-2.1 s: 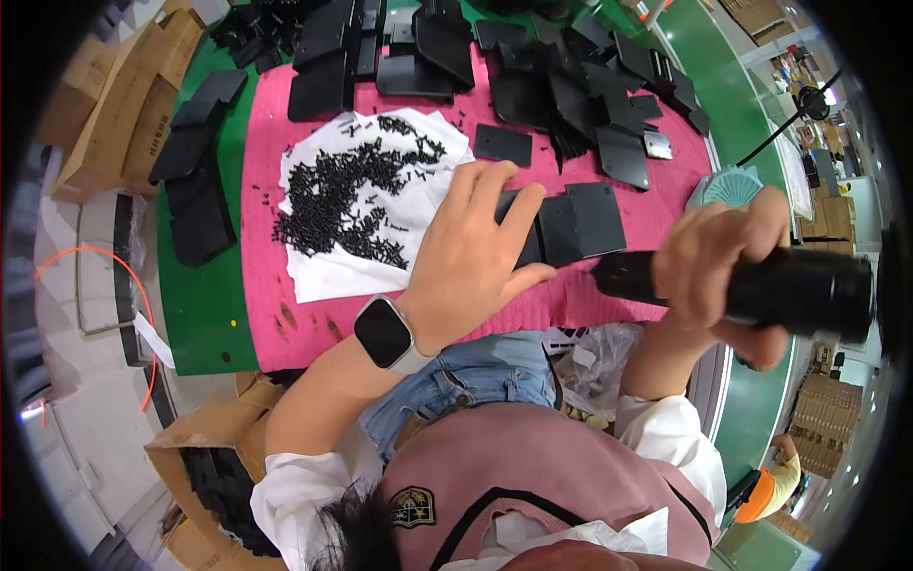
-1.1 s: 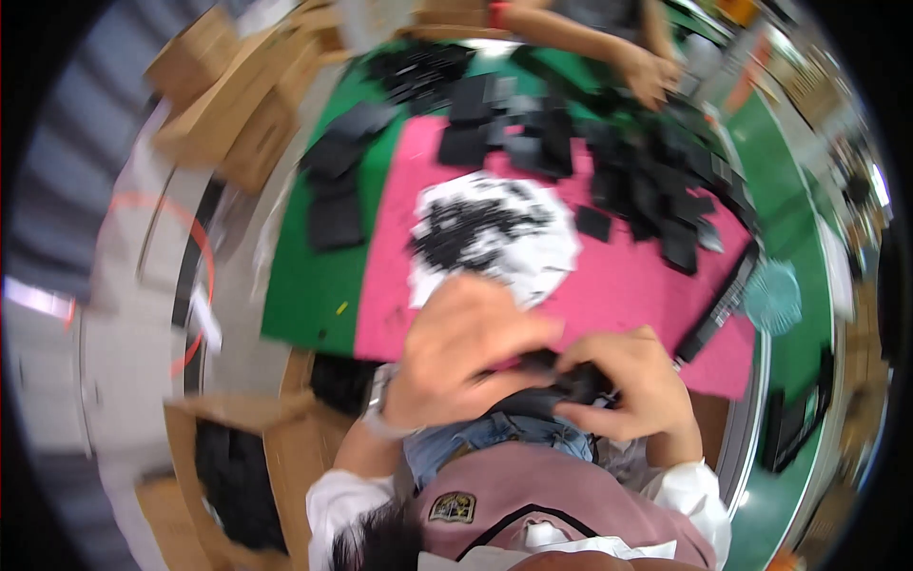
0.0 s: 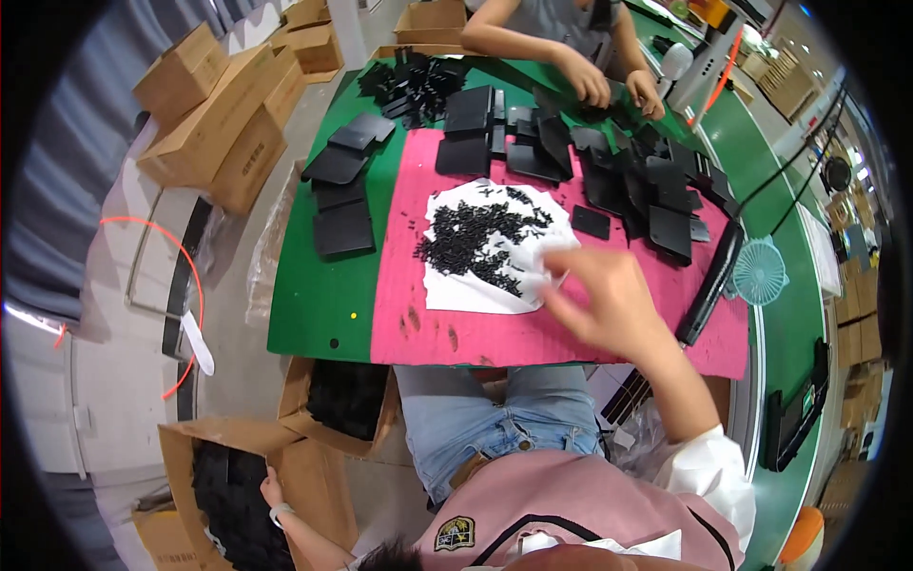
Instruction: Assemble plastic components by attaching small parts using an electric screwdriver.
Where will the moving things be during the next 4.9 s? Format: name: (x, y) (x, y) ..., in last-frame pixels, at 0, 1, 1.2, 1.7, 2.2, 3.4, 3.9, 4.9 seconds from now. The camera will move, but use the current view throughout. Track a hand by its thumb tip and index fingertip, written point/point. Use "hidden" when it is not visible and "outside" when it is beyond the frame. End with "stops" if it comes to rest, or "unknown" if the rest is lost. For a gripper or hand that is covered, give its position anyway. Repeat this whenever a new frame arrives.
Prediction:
black electric screwdriver: (712, 281) (712, 281) (712, 281) (712, 281) (712, 281) (713, 266) (749, 243) (732, 228)
black plastic plate assembly: hidden (625, 293) (608, 286) (604, 286) (627, 286) (627, 286) (627, 286) (613, 292)
small black screw: hidden hidden hidden hidden hidden (554, 267) (608, 290) hidden
left hand: (271, 466)/(276, 478) (620, 439)/(623, 444) (712, 435)/(681, 415) (583, 336)/(574, 323) (584, 296)/(595, 275) (552, 271)/(547, 268) (603, 291)/(607, 278) (603, 290)/(579, 267)
right hand: (550, 292)/(550, 260) (624, 341)/(645, 287) (587, 338)/(617, 284) (602, 322)/(615, 282) (674, 296)/(700, 260) (718, 244)/(708, 226) (809, 255)/(774, 187) (732, 238)/(704, 192)

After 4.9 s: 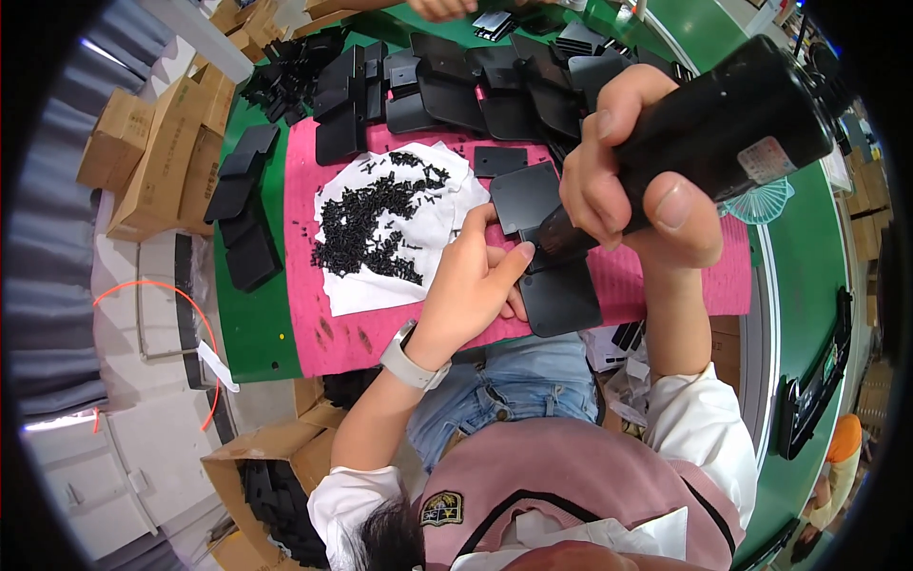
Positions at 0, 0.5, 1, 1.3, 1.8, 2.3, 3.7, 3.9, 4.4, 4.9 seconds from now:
black electric screwdriver: (678, 154) (658, 151) (539, 132) (763, 201) (717, 176) (694, 154) (771, 212) (758, 207) (749, 173) (738, 154)
black plastic plate assembly: (545, 250) (546, 255) (541, 275) (552, 256) (552, 256) (552, 256) (552, 256) (552, 256) (548, 246) (550, 247)
small black screw: hidden hidden hidden hidden hidden hidden (495, 283) (489, 296) (609, 232) hidden
left hand: (530, 250)/(506, 221) (530, 254)/(509, 237) (497, 245)/(479, 227) (467, 270)/(458, 255) (450, 250)/(451, 246) (435, 258)/(432, 252) (495, 280)/(487, 269) (484, 288)/(477, 278) (551, 268)/(522, 209) (552, 269)/(533, 225)
right hand: (657, 189)/(605, 104) (567, 240)/(558, 173) (492, 257)/(515, 143) (732, 258)/(676, 162) (734, 220)/(659, 128) (634, 201)/(599, 136) (780, 222)/(704, 158) (759, 221)/(678, 154) (776, 205)/(707, 125) (689, 209)/(651, 143)

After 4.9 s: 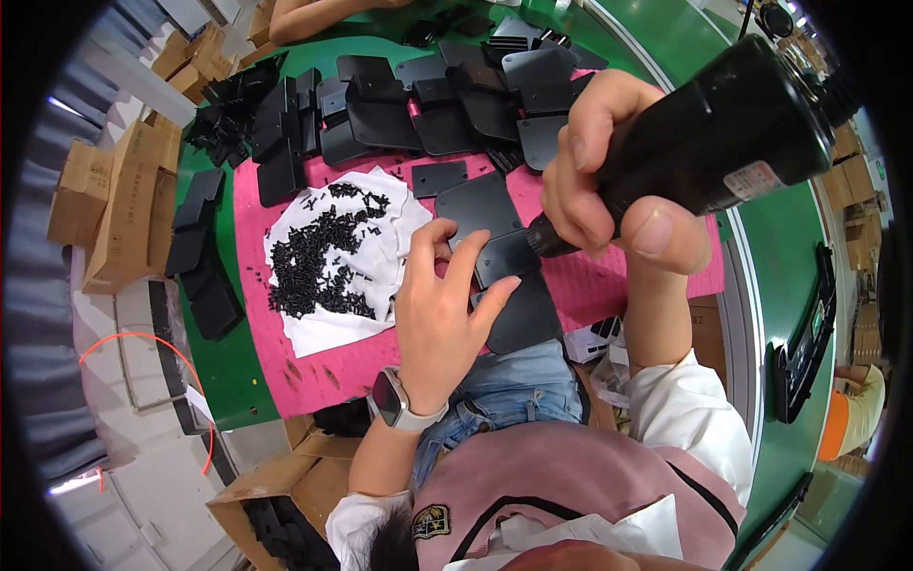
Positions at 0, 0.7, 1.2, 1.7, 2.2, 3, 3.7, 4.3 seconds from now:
black electric screwdriver: (685, 150) (661, 136) (742, 199) (676, 278) (624, 168) (682, 218) (689, 314) (664, 249)
black plastic plate assembly: (502, 260) (506, 261) (416, 359) hidden hidden hidden hidden hidden
black plastic plate assembly: (278, 143) (278, 143) (278, 143) (278, 143) (278, 143) (407, 210) (492, 267) (492, 267)
left hand: (507, 282)/(481, 240) (511, 284)/(488, 240) (443, 379)/(378, 356) (301, 528)/(316, 530) (193, 391)/(185, 385) (399, 278)/(371, 208) (349, 243)/(334, 234) (337, 233)/(334, 235)
right hand: (629, 223)/(582, 147) (604, 184)/(580, 125) (808, 172)/(790, 146) (757, 343)/(736, 254) (648, 127)/(606, 119) (734, 280)/(685, 224) (715, 393)/(692, 358) (734, 357)/(681, 247)

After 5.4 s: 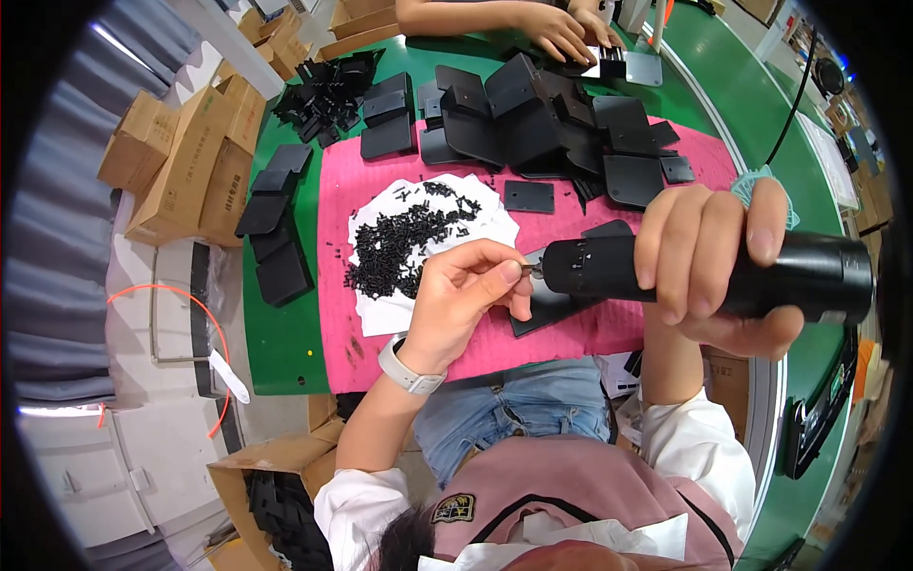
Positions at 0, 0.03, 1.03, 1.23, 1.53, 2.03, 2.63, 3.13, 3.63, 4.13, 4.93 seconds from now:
black electric screwdriver: (706, 271) (706, 278) (694, 163) (676, 155) (679, 157) (698, 171) (686, 161) (741, 212) (731, 225) (732, 236) (730, 269)
small black screw: hidden hidden hidden hidden hidden hidden hidden (561, 260) (562, 279) (590, 310) hidden
left hand: (512, 268)/(524, 264) (512, 269)/(526, 265) (552, 253)/(553, 242) (551, 256)/(552, 246) (550, 256)/(551, 246) (551, 260)/(554, 253) (555, 260)/(557, 252) (554, 259)/(546, 253) (555, 282)/(554, 272) (575, 324)/(573, 284) (583, 319)/(581, 255)
right hand: (792, 359)/(765, 248) (786, 371)/(764, 260) (644, 206)/(626, 164) (618, 202)/(606, 168) (623, 203)/(609, 168) (669, 212)/(635, 169) (653, 220)/(622, 176) (821, 247)/(770, 177) (814, 240)/(765, 183) (816, 256)/(754, 191) (751, 340)/(714, 240)

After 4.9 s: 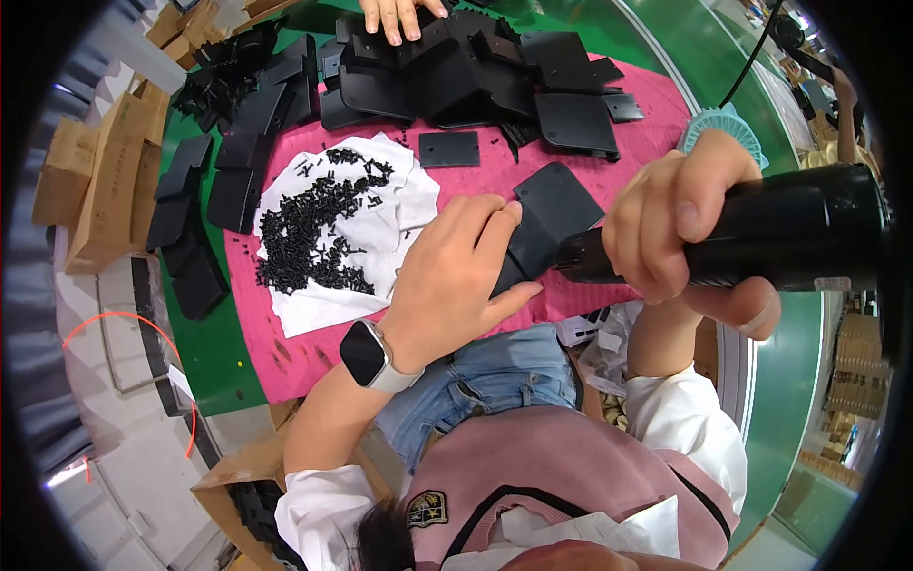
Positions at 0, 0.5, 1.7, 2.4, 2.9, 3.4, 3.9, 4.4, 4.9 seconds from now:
black electric screwdriver: (728, 236) (705, 250) (722, 333) (723, 372) (726, 353) (725, 395) (740, 356) (762, 185) (701, 154)
black plastic plate assembly: (525, 243) (530, 242) (205, 492) hidden hidden hidden hidden hidden hidden
black plastic plate assembly: hidden hidden hidden (255, 126) (273, 108) (488, 220) (479, 229) stops
left hand: (529, 285)/(519, 212) (530, 285)/(522, 212) (215, 489)/(209, 497) (317, 124)/(273, 106) (269, 141)/(248, 132) (482, 282)/(496, 261) (378, 178)/(366, 176) (397, 164)/(409, 168) (447, 192)/(460, 204)
right hand: (758, 333)/(703, 195) (734, 365)/(698, 235) (764, 410)/(763, 323) (711, 430)/(723, 360) (742, 406)/(738, 337) (735, 462)/(731, 438) (749, 453)/(748, 408) (855, 288)/(790, 116) (834, 224)/(775, 94)

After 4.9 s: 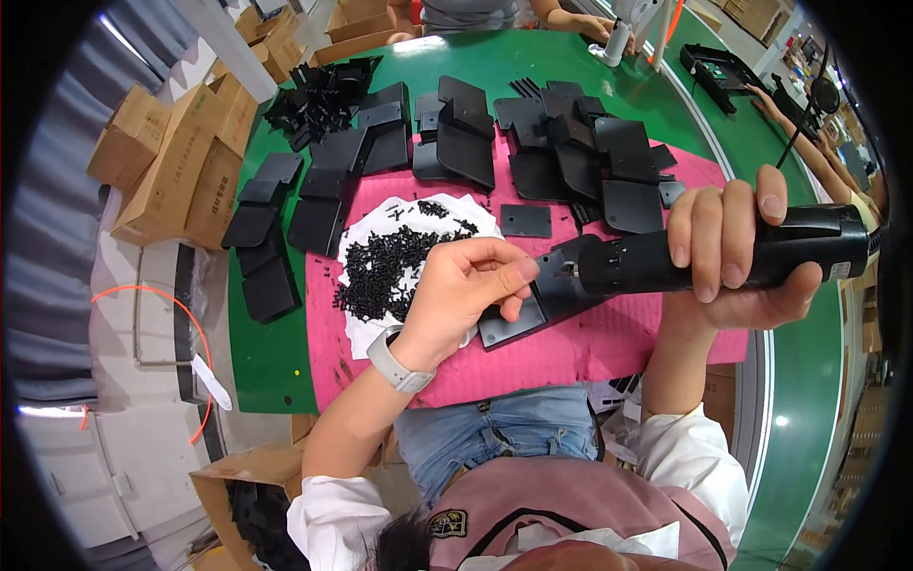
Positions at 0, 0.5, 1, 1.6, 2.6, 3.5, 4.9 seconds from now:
black electric screwdriver: (725, 254) (709, 251) (705, 262) (711, 200) (687, 185) (647, 152) (667, 217)
left hand: (525, 259)/(533, 271) (527, 271)/(535, 276) (527, 279)/(539, 274) (524, 255)/(519, 246) (537, 268)/(519, 253) (540, 266)/(525, 256) (542, 270)/(515, 283)
right hand: (823, 303)/(783, 208) (809, 281)/(762, 201) (798, 299)/(752, 211) (736, 208)/(666, 148) (651, 196)/(611, 148) (587, 185)/(565, 157) (805, 257)/(665, 146)

